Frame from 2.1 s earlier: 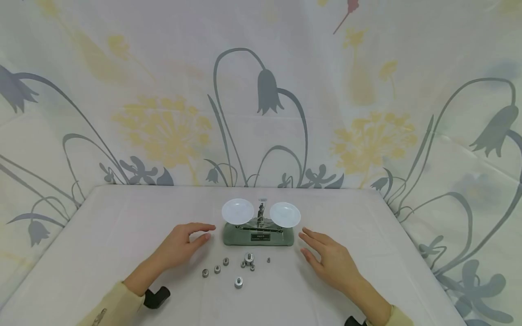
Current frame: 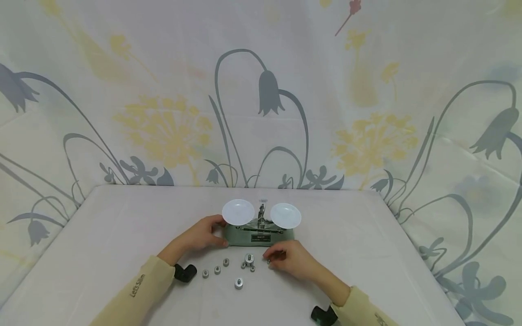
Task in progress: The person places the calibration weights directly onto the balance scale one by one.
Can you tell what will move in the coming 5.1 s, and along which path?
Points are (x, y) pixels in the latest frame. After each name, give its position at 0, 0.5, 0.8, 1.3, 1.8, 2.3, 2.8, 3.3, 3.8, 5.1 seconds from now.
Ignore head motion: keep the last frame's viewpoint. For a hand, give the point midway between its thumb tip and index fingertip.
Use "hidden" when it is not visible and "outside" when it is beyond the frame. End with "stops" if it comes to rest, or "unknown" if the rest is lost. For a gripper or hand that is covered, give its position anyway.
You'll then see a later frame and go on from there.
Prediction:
tiny steel calibration weight: (268, 261) (268, 262) (268, 262) (268, 260) (273, 254) (279, 244) (283, 239) (287, 218) (283, 209) (280, 213)
right hand: (268, 261) (268, 263) (268, 263) (269, 261) (275, 254) (280, 243) (284, 240) (289, 218) (285, 209) (282, 213)

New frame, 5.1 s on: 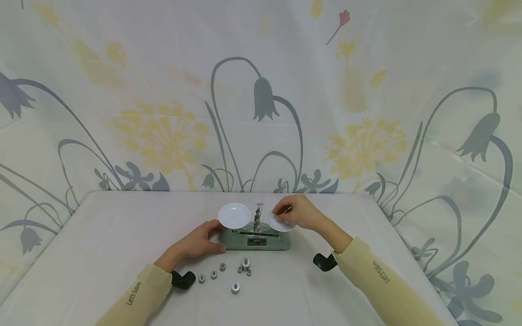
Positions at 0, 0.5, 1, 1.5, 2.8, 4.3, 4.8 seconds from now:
large steel calibration weight: (236, 288) (236, 288) (236, 288) (236, 288) (236, 288) (235, 289) (239, 277)
right hand: (278, 216) (282, 213) (285, 217) (283, 232) (247, 276) (236, 289) (239, 279)

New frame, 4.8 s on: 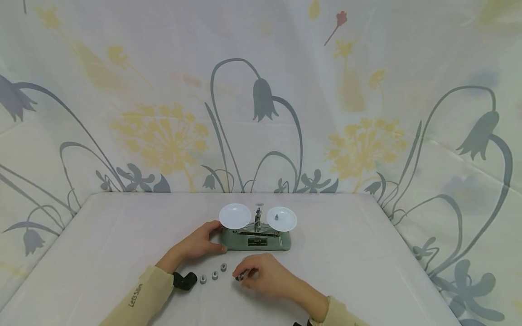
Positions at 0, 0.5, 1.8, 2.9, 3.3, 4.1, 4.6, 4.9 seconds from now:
large steel calibration weight: (240, 277) (249, 263) (285, 218) stops
right hand: (240, 279) (249, 263) (285, 220) (283, 218) (286, 215) (285, 236) (272, 252) (263, 262)

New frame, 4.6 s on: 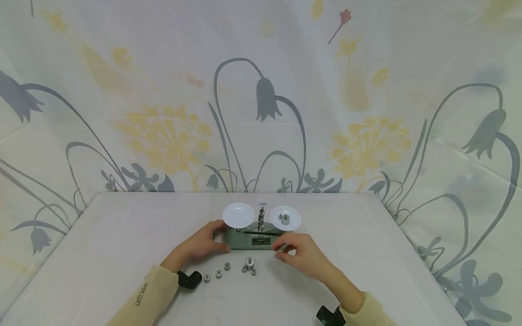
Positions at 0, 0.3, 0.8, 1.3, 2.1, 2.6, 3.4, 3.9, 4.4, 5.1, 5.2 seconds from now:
small steel calibration weight: (253, 272) (253, 272) (253, 272) (253, 274) (252, 275) (254, 276) (256, 272) (265, 259) (271, 244) (287, 224) (288, 224)
right hand: (275, 252) (266, 261) (259, 268) (255, 275) (255, 276) (256, 278) (261, 272) (267, 259) (273, 245) (290, 224) (291, 223)

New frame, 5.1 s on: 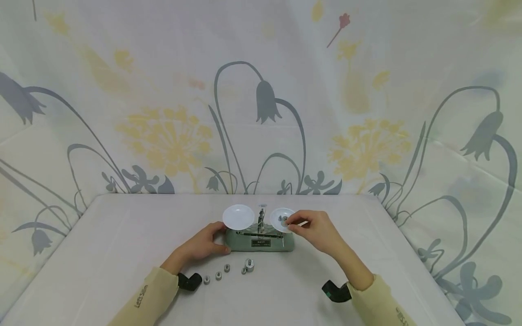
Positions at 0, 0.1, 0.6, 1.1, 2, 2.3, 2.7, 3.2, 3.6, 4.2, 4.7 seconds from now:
right hand: (290, 225) (291, 225) (293, 224) (292, 225) (294, 223) (293, 226) (289, 236) (277, 248) (265, 256) (258, 259) (252, 262)

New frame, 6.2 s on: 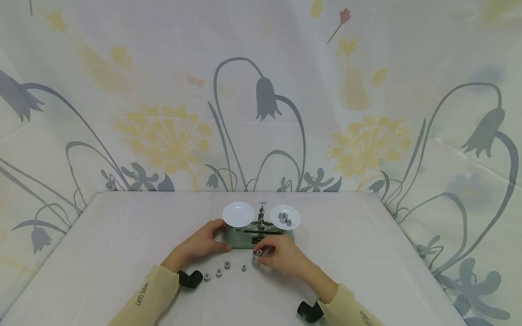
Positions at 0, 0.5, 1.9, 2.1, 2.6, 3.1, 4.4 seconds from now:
large steel calibration weight: (258, 254) (266, 248) (286, 219) stops
right hand: (258, 255) (265, 249) (286, 221) (285, 221) (284, 221) (289, 217) (300, 229)

